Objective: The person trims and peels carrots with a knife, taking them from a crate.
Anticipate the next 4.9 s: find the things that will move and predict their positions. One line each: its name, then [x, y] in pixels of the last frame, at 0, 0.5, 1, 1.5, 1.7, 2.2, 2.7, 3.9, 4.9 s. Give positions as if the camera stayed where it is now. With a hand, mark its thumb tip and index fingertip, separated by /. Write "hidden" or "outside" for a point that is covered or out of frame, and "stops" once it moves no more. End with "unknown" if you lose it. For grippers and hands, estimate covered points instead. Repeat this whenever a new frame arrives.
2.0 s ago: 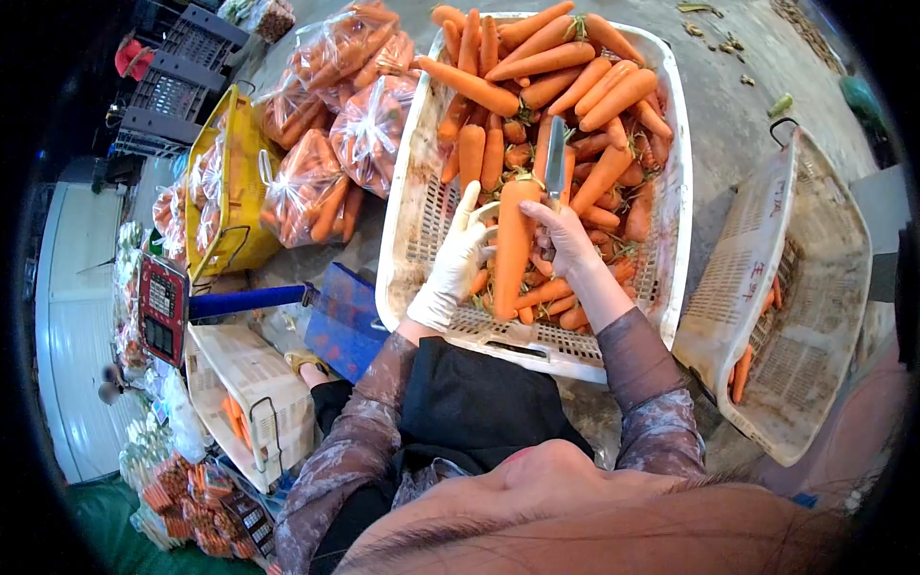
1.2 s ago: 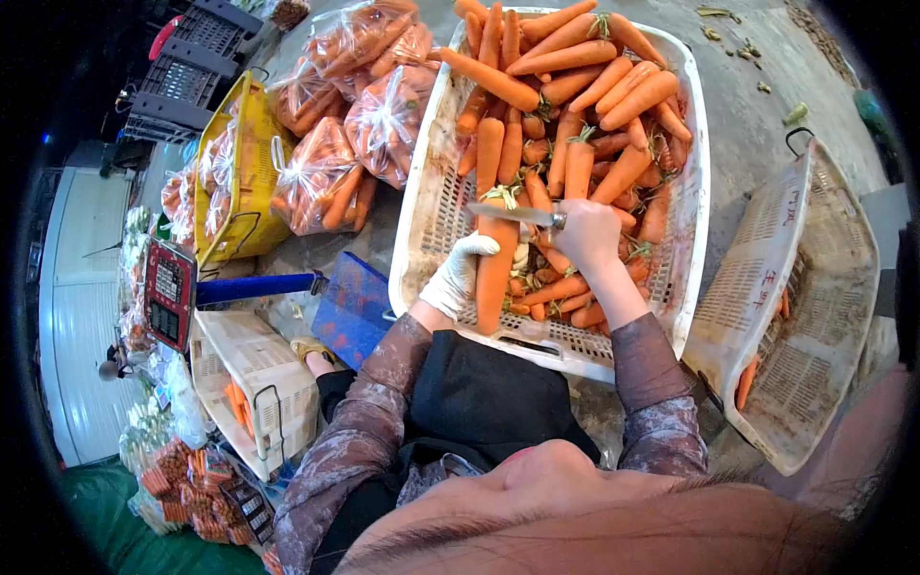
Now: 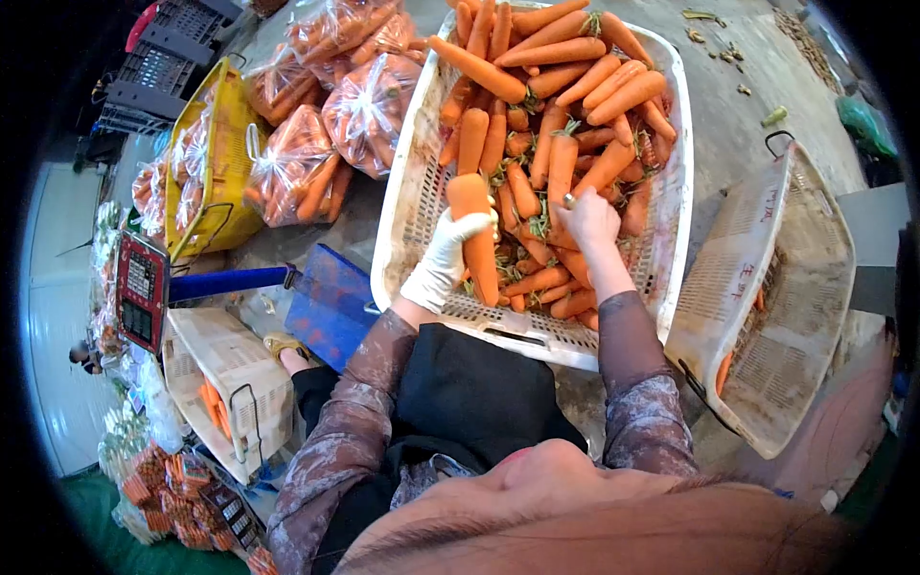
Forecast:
knife: [568, 200] [502, 209] [519, 196] [565, 185] [563, 185] [548, 197] [475, 254] [509, 205] [581, 149]
carrot: [474, 237] [459, 227] [497, 246] [431, 239] [419, 231] [362, 284] [376, 261] [201, 420] hidden
carrot: [561, 170] [483, 199] [516, 211] [474, 226] [465, 216] [387, 253] [399, 291] [209, 439] hidden
carrot: [471, 142] [471, 142] [471, 142] [471, 142] [471, 142] [471, 142] [471, 142] [471, 142] [491, 130]
left hand: [486, 221]/[490, 207] [431, 194]/[472, 184] [516, 274]/[507, 193] [462, 239]/[479, 212] [477, 252]/[473, 216] [325, 261]/[372, 229] [324, 255]/[377, 235] [212, 423]/[197, 423] [507, 154]/[482, 139]
right hand: [559, 202]/[583, 207] [510, 236]/[529, 239] [548, 207]/[558, 204] [565, 198]/[579, 202] [557, 194]/[567, 193] [543, 199]/[556, 200] [490, 229]/[513, 241] [510, 227]/[528, 220] [565, 184]/[572, 200]

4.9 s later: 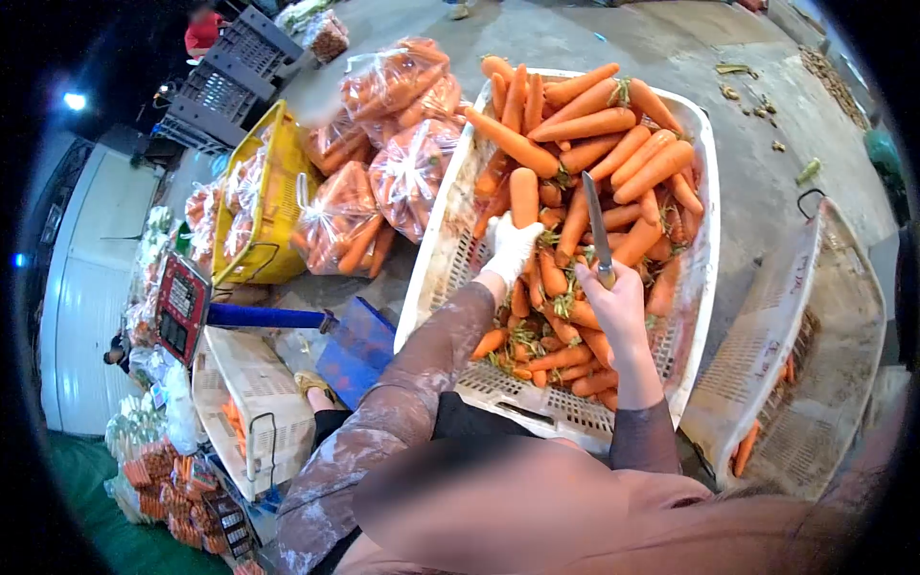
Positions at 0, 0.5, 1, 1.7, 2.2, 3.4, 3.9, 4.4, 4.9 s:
knife: [598, 233] [566, 241] [570, 232] [569, 237] [535, 276] [582, 285] [647, 209] [649, 185] [550, 272]
carrot: [525, 204] [555, 220] [490, 258] [518, 300] [448, 303] [373, 327] hidden hidden hidden
carrot: hidden [586, 208] [535, 255] [550, 280] [485, 290] [387, 302] hidden hidden hidden
carrot: [654, 171] [654, 171] [654, 171] [654, 171] [654, 171] [654, 171] [654, 171] [657, 164] [524, 279]
left hand: [536, 230]/[514, 214] [565, 247]/[555, 234] [509, 275]/[511, 248] [529, 345]/[524, 293] [471, 330]/[469, 294] [347, 327]/[389, 307] [204, 356]/[213, 345] [465, 264]/[478, 257] [487, 248]/[518, 258]
right hand: [579, 268]/[586, 284] [559, 277]/[567, 284] [536, 284]/[544, 273] [539, 287]/[546, 278] [568, 289]/[580, 287] [583, 291]/[593, 293] [605, 240]/[612, 249] [616, 167]/[618, 181] [535, 309]/[528, 325]

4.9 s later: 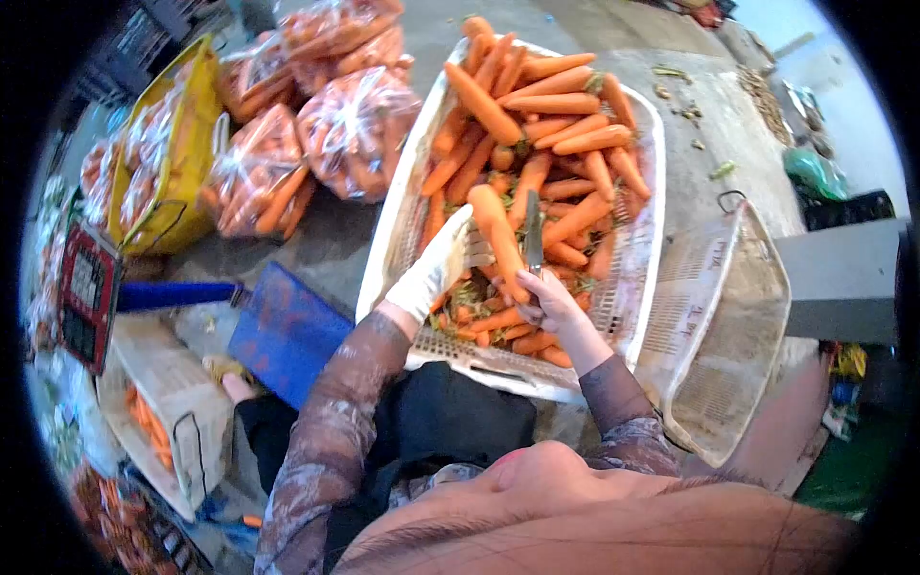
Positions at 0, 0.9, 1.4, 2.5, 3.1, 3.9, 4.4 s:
knife: [533, 237] [540, 257] [591, 138] [490, 268] [491, 268] [512, 236] [514, 239]
carrot: [499, 241] [494, 250] [465, 249] [443, 230] [449, 241] [464, 246] [460, 237]
carrot: [592, 139] [592, 139] [599, 140] [467, 237] [474, 248] [490, 263] [484, 259]
left hand: [471, 209]/[493, 221] [496, 271]/[497, 247] [481, 231]/[487, 223] [440, 212]/[468, 191] [454, 221]/[473, 202] [479, 234]/[485, 219] [477, 228]/[481, 216]
right hand: [519, 272]/[507, 287] [536, 253]/[545, 263] [559, 143]/[562, 162] [514, 267]/[526, 268] [517, 262]/[524, 263] [531, 242]/[537, 252] [513, 252]/[519, 256]

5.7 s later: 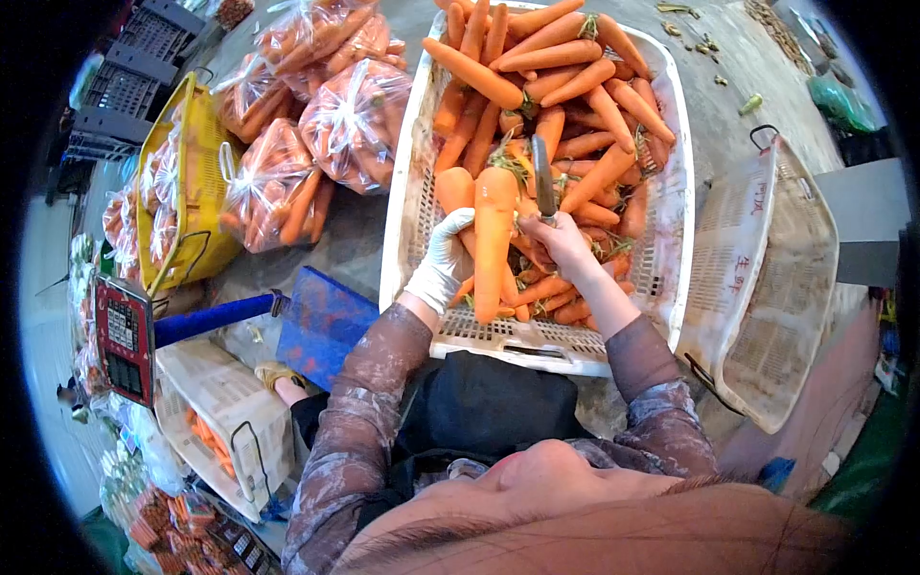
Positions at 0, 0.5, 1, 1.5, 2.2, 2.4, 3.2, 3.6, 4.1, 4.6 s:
knife: [543, 180] [503, 238] [526, 194] [550, 185] [610, 176] [607, 180] [533, 208] [540, 227] [617, 194] [688, 256]
carrot: [459, 204] [457, 195] [456, 197] [471, 219] [493, 254] [496, 254] [510, 236] [506, 258] [515, 320] [517, 369]
carrot: [493, 239] [493, 237] [488, 238] [513, 227] [569, 203] [561, 207] [517, 164] [512, 184] [540, 236] [706, 223]
left hand: [469, 212]/[494, 199] [469, 201]/[501, 190] [468, 209]/[497, 189] [475, 199]/[488, 184] [496, 249]/[522, 239] [497, 261]/[526, 247] [513, 253]/[505, 219] [521, 279]/[509, 244] [516, 325]/[521, 305] [530, 377]/[532, 315]
right hand: [522, 223]/[527, 238] [524, 226]/[543, 235] [507, 240]/[517, 246] [518, 228]/[514, 229] [576, 217]/[543, 197] [569, 220]/[536, 196] [546, 217]/[560, 223] [544, 234]/[548, 237] [577, 203]/[572, 209] [708, 232]/[680, 218]

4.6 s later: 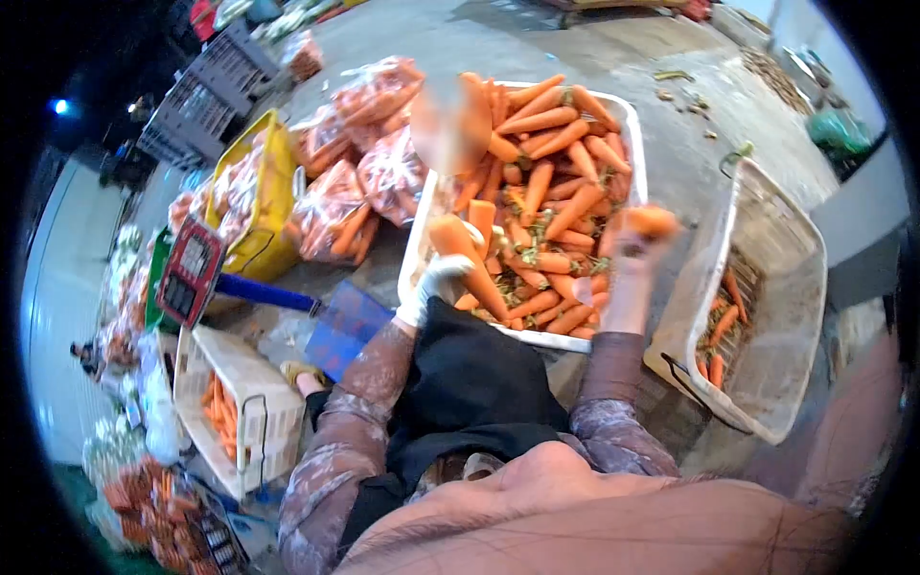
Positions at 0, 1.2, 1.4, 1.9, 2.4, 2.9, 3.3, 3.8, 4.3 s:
knife: [632, 244] [569, 198] [563, 186] [488, 232] [509, 224] [588, 207] [581, 201] [570, 191] [483, 228]
carrot: [650, 221] [725, 313] stops
carrot: [574, 210] [579, 201] [544, 204] [469, 232] [470, 238] [434, 229] [442, 233] stops
carrot: hidden hidden hidden hidden hidden hidden hidden [534, 210] [496, 214]
left hand: [472, 264]/[478, 234] [223, 344]/[231, 335] [345, 271]/[357, 264] [483, 241]/[482, 229] [481, 260]/[488, 241] [418, 213]/[443, 214] [424, 211]/[455, 216] [433, 211]/[451, 218] [430, 210]/[463, 205]
right hand: [642, 220]/[623, 218] [553, 213]/[573, 225] [539, 202]/[543, 212] [510, 234]/[517, 234] [530, 234]/[541, 237] [578, 211]/[586, 214] [577, 241]/[589, 226] [568, 222]/[578, 227] [489, 250]/[503, 265]

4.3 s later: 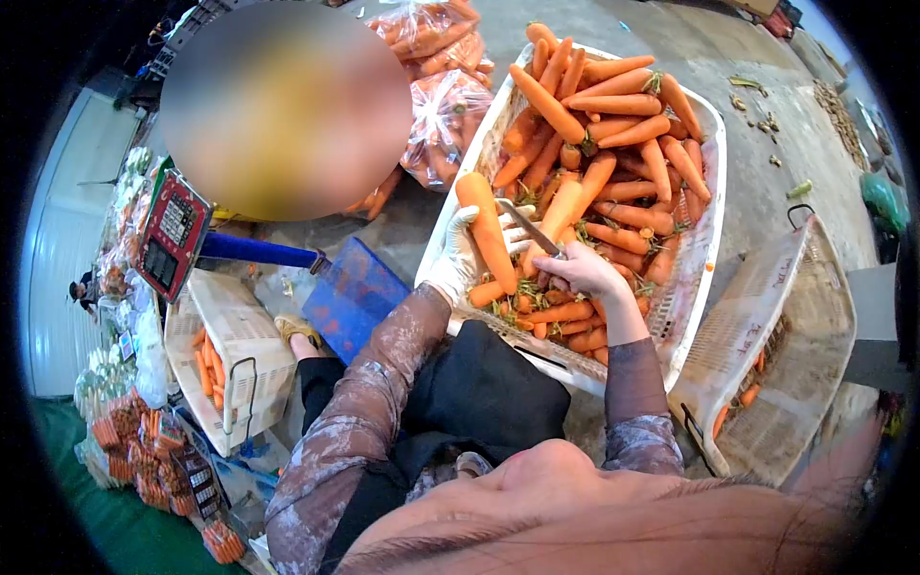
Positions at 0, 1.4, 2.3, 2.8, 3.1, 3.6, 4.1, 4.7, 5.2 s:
knife: [533, 233] [647, 186] [648, 183] [658, 186] [664, 190] [626, 202] [519, 228] [541, 215] [508, 247]
carrot: [486, 230] [518, 302] [301, 337] hidden hidden hidden hidden hidden hidden
carrot: [555, 223] [574, 247] [287, 289] hidden hidden hidden hidden hidden hidden
carrot: [594, 180] [594, 180] [594, 180] [594, 180] [599, 179] [527, 181] [467, 218] [482, 213] [508, 244]
left hand: [473, 205]/[514, 199] [544, 301]/[535, 243] [282, 328]/[291, 315] [342, 237]/[358, 227] [595, 212]/[575, 194] [529, 203]/[542, 194] [490, 212]/[496, 204] [502, 260]/[511, 245] [507, 284]/[519, 272]
right hand: [536, 264]/[548, 284] [619, 242]/[604, 204] [619, 208]/[626, 203] [629, 205]/[631, 203] [634, 209]/[639, 207] [612, 211]/[620, 223] [535, 247]/[544, 249] [550, 235]/[558, 239] [547, 257]/[552, 255]

